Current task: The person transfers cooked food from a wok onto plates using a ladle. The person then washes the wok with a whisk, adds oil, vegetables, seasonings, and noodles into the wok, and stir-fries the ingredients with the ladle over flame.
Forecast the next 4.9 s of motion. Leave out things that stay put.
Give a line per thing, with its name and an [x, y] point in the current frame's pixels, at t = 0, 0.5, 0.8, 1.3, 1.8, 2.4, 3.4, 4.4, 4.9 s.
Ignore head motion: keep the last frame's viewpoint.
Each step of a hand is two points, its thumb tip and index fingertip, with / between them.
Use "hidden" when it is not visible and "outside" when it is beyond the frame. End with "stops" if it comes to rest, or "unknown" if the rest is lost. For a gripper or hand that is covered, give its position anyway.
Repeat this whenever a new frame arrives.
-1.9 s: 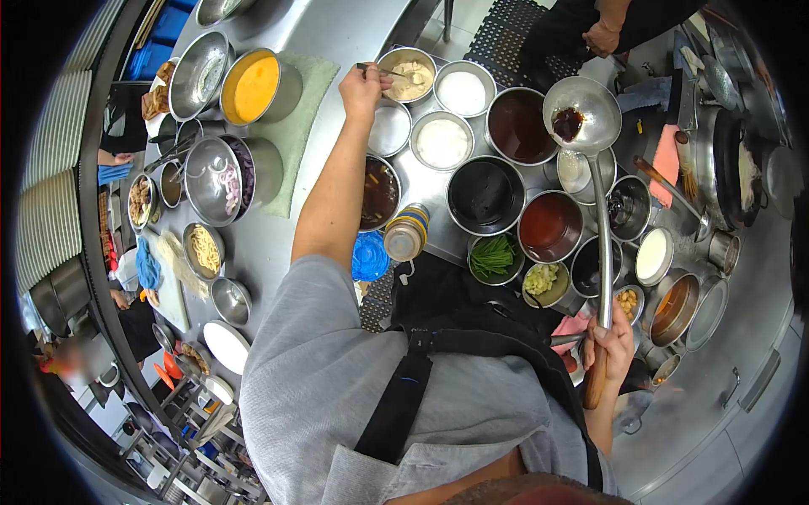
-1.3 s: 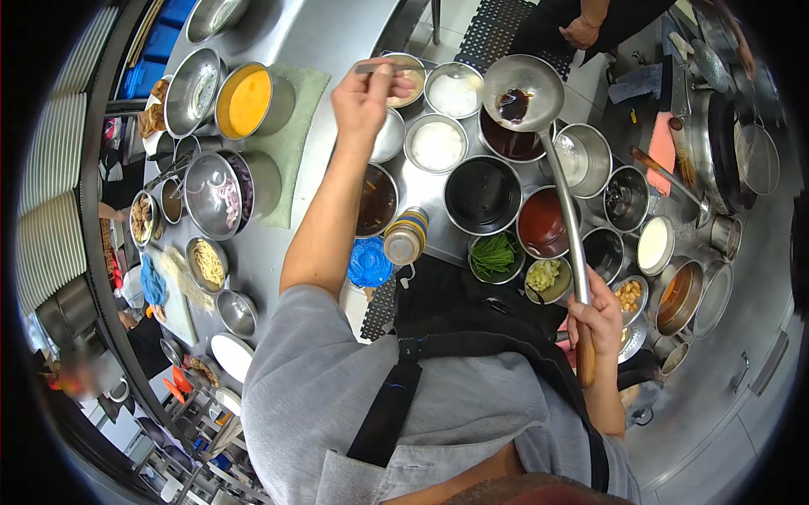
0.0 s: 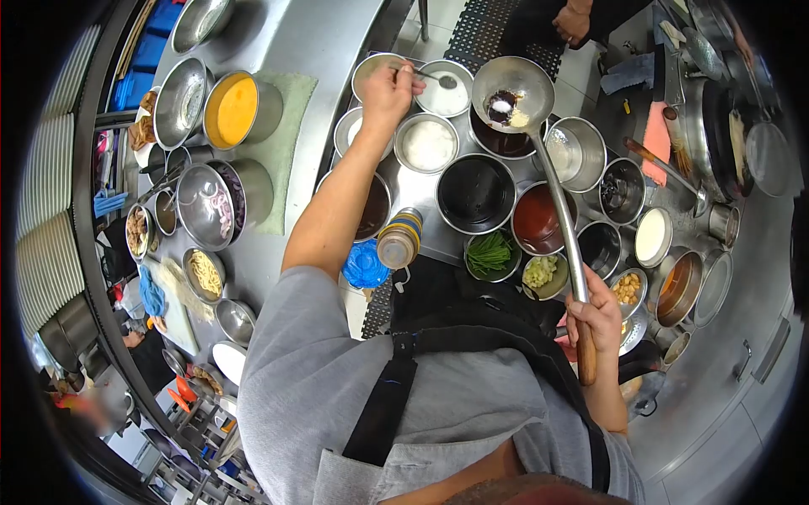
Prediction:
long steel ladle with wooden handle: [560, 202] [567, 207] [556, 217] [557, 226] [557, 226] [558, 226] [614, 447] [577, 448] hidden
small metal spoon: [422, 74] [425, 81] [405, 126] [419, 137] [419, 139] [405, 138] [329, 144] stops
left hand: [407, 67]/[413, 70] [402, 73]/[410, 76] [392, 120]/[395, 120] [405, 135]/[409, 133] [402, 134]/[408, 135] [380, 129]/[387, 133] [286, 155]/[292, 157] [405, 408]/[403, 401] [184, 298]/[189, 304]
right hand: [574, 307]/[576, 262] [575, 315]/[580, 269] [570, 328]/[573, 280] [566, 336]/[572, 289] [567, 335]/[573, 288] [565, 335]/[572, 287] [584, 463]/[600, 449] [563, 451]/[567, 445] [554, 439]/[552, 433]

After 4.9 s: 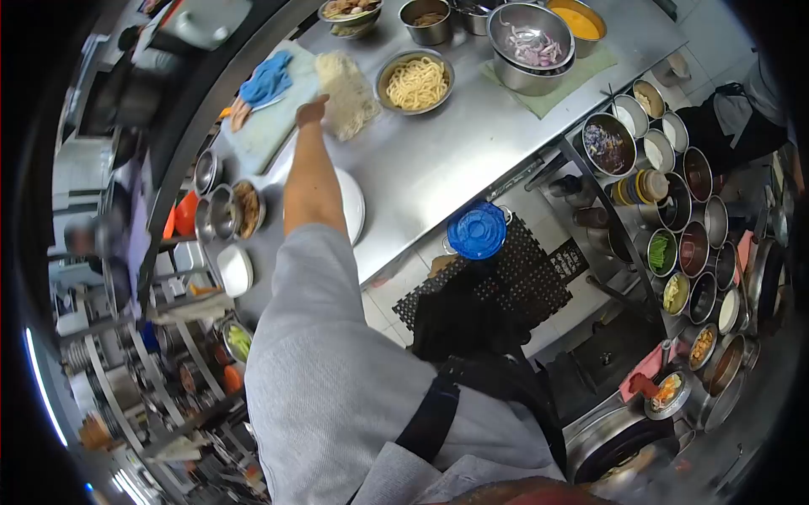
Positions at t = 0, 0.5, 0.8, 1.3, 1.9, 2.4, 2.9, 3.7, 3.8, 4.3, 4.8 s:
long steel ladle with wooden handle: hidden hidden hidden [614, 490] outside [614, 499] outside outside outside [606, 495] [612, 502]
bundle of dried white rice vermicelli: [345, 95] [349, 95] [311, 101] [614, 283] [659, 485] [658, 453] [663, 468] [641, 467] [641, 465] [630, 475] [647, 469]
left hand: [325, 95]/[315, 110] [339, 85]/[340, 81] [303, 90]/[299, 85] [617, 276]/[626, 231] [659, 482]/[666, 482] [689, 444]/[703, 429] [680, 464]/[689, 456] [661, 459]/[663, 453] [662, 457]/[663, 451] [647, 472]/[652, 468] [667, 464]/[671, 461]
right hand: [605, 469]/[601, 464] [601, 461]/[594, 456] [601, 467]/[593, 461] [603, 482]/[603, 477] outside [581, 504]/outside [576, 501]/outside [570, 503]/outside [568, 503]/outside [580, 497]/[581, 496] [590, 504]/[593, 500]

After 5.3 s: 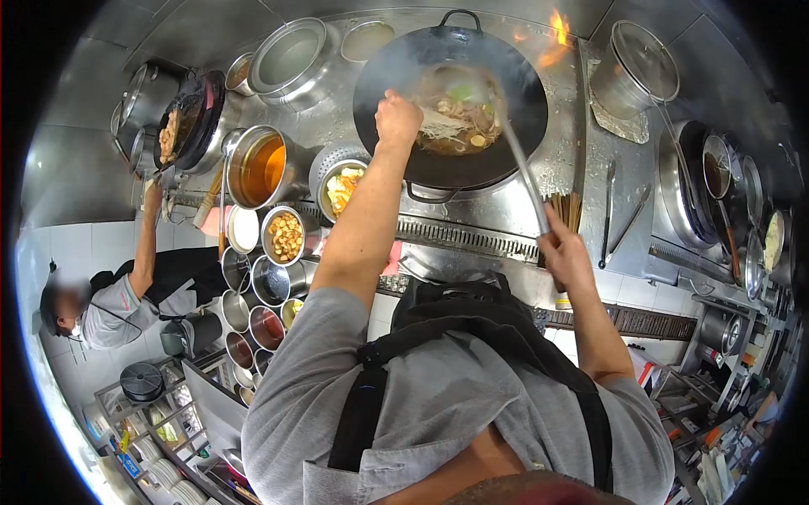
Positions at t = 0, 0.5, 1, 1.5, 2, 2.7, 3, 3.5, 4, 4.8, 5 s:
long steel ladle with wooden handle: [520, 158] [507, 154] [515, 161] [495, 167] [493, 159] [487, 177] [492, 186] [519, 148] [480, 176] [539, 174] [526, 159]
bundle of dried white rice vermicelli: [440, 122] [437, 132] [444, 115] [426, 125] [422, 117] [424, 138] hidden hidden hidden hidden hidden
left hand: [408, 103]/[392, 98] [418, 130]/[403, 116] [429, 113]/[417, 100] [407, 113]/[400, 110] [422, 140]/[421, 134] [351, 194]/[354, 176] [348, 224]/[347, 205] [430, 223]/[413, 198] [425, 229]/[411, 198] [429, 236]/[417, 201] [439, 242]/[428, 200]
right hand: [544, 240]/[549, 210] [524, 233]/[525, 206] [530, 248]/[536, 216] [521, 252]/[525, 215] [522, 248]/[526, 212] [540, 252]/[531, 219] [543, 275]/[539, 239] [528, 217]/[538, 190] [524, 259]/[520, 222] [583, 262]/[580, 228] [559, 221]/[553, 191]

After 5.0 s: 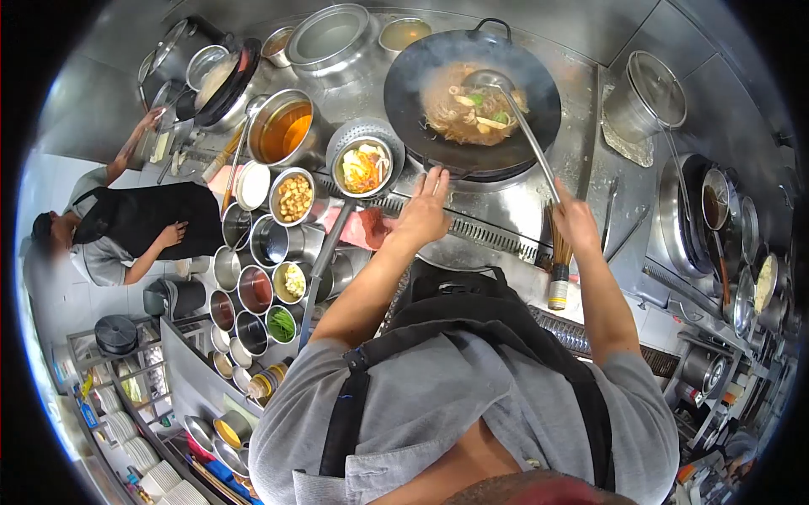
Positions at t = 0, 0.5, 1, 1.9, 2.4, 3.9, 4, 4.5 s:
long steel ladle with wooden handle: [537, 151] [542, 162] [503, 112] [291, 56] [314, 39] hidden hidden hidden
left hand: [447, 216]/[443, 173] [446, 215]/[440, 172] [491, 213]/[495, 198] [279, 85]/[274, 82] [314, 32]/[306, 34] [350, 388]/[341, 378] [338, 432]/[330, 428] [337, 490]/[336, 485]
right hand: [562, 213]/[559, 184] [565, 236]/[563, 202] [480, 182]/[485, 161] [583, 271]/[588, 266] [577, 319]/[583, 318] [569, 280]/[573, 266] [557, 279]/[559, 265] [453, 320]/[449, 309]

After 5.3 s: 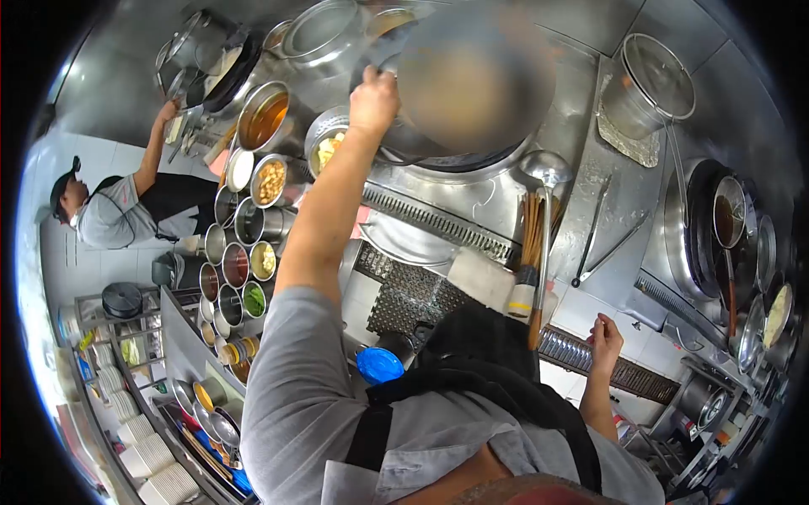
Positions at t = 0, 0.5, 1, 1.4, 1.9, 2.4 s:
shallow steel bowl: [407, 86] [311, 128] [299, 462] hidden hidden hidden
portion of thick yellow noodles: [341, 298] [439, 97] [439, 97] [439, 97] [439, 97] hidden
left hand: [382, 87]/[379, 83] [295, 168]/[289, 172] [316, 454]/[315, 456] [409, 388]/[403, 374] [749, 330]/[752, 313] [771, 338]/[772, 334]
right hand: [598, 320]/[598, 315] [592, 312]/[589, 317] [581, 368]/[588, 371] [626, 410]/[629, 402] [672, 444]/[670, 441] [703, 420]/[701, 419]

